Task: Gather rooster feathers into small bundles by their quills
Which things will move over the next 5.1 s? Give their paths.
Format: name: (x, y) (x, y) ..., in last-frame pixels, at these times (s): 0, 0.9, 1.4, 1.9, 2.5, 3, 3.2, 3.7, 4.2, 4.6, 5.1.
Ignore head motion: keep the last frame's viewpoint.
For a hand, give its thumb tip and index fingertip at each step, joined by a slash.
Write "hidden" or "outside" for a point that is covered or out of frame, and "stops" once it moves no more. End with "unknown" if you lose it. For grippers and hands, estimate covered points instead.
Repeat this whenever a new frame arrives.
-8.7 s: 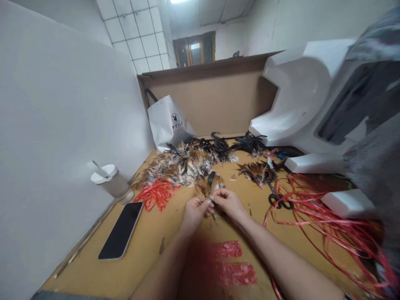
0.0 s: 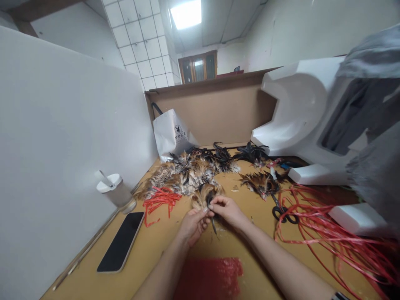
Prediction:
bundle of brown and black rooster feathers: (205, 198) (206, 198) (195, 194) (196, 195) (206, 200) (204, 197) (205, 195) (208, 196) (205, 199) (206, 199) (195, 196)
left hand: (208, 209)/(210, 210) (210, 210)/(214, 217) (202, 204)/(205, 207) (202, 205)/(204, 205) (208, 213)/(210, 212) (208, 210)/(211, 209) (208, 210)/(211, 210) (211, 212)/(214, 213) (208, 211)/(212, 211) (209, 212)/(212, 215) (202, 205)/(203, 205)
right hand: (210, 206)/(211, 207) (210, 206)/(214, 209) (214, 219)/(217, 222) unknown

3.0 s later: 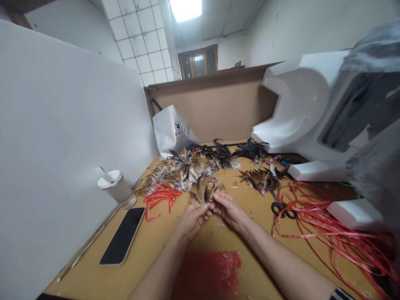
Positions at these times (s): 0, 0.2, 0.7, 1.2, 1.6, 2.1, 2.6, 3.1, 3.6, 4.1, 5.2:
bundle of brown and black rooster feathers: (204, 193) (205, 191) (208, 192) (205, 195) (206, 195) (195, 192) (195, 191) (200, 193) (205, 195) stops
left hand: (208, 206)/(211, 205) (208, 205)/(211, 205) (211, 207)/(214, 209) (208, 207)/(212, 207) (209, 207)/(212, 211) (202, 201)/(203, 201) (202, 201)/(203, 201) (207, 205)/(210, 205) (208, 206)/(212, 206) (208, 205)/(211, 207) (211, 208)/(213, 213)
right hand: (215, 196)/(213, 199) (213, 197)/(212, 201) (212, 199)/(213, 203) (210, 200)/(212, 206) (209, 201)/(210, 207) (221, 209)/(222, 213) (221, 210)/(221, 212) (219, 206)/(220, 206) (216, 204)/(219, 206) (211, 205)/(213, 208) (211, 203)/(214, 205)

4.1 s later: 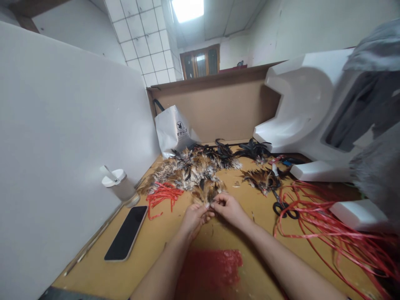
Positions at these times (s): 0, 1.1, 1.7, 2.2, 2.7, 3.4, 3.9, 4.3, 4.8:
bundle of brown and black rooster feathers: (206, 193) (208, 194) (209, 194) (199, 190) (199, 189) (207, 194) stops
left hand: (210, 204)/(213, 206) (212, 207)/(215, 212) (213, 207)/(216, 216) (205, 200)/(207, 201) (206, 200)/(207, 201) (213, 206)/(216, 208) stops
right hand: (213, 204)/(214, 207) (212, 202)/(215, 204) (212, 202)/(218, 206) (219, 203)/(220, 206) (220, 208)/(221, 212) (217, 202)/(218, 203) (217, 206)/(216, 206) (217, 208)/(217, 205) (214, 206)/(214, 206)

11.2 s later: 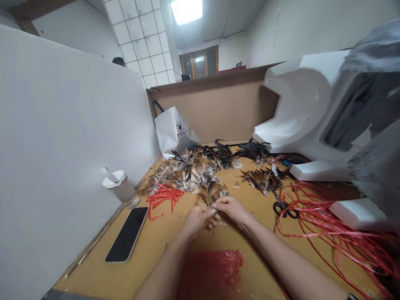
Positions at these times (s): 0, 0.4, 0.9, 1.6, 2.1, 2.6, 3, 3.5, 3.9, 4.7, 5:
bundle of brown and black rooster feathers: (211, 196) (212, 197) (214, 199) (216, 197) (197, 189) (198, 189) (201, 189) (208, 194) (209, 193) stops
left hand: (215, 209)/(218, 217) (216, 209)/(218, 220) (217, 215)/(216, 225) (217, 213)/(218, 219) (201, 198)/(202, 197) (203, 200)/(204, 199) (204, 200)/(206, 200) (209, 204)/(211, 204) (210, 204)/(213, 207) (210, 205)/(213, 206) (212, 205)/(213, 212)
right hand: (213, 204)/(217, 212) (211, 210)/(217, 215) (209, 212)/(213, 216) (212, 209)/(215, 211) (221, 203)/(223, 206) (223, 208)/(224, 210) (221, 209)/(222, 212) (217, 200)/(218, 201) (214, 202)/(217, 201) (214, 200)/(220, 203) (213, 201)/(219, 204)

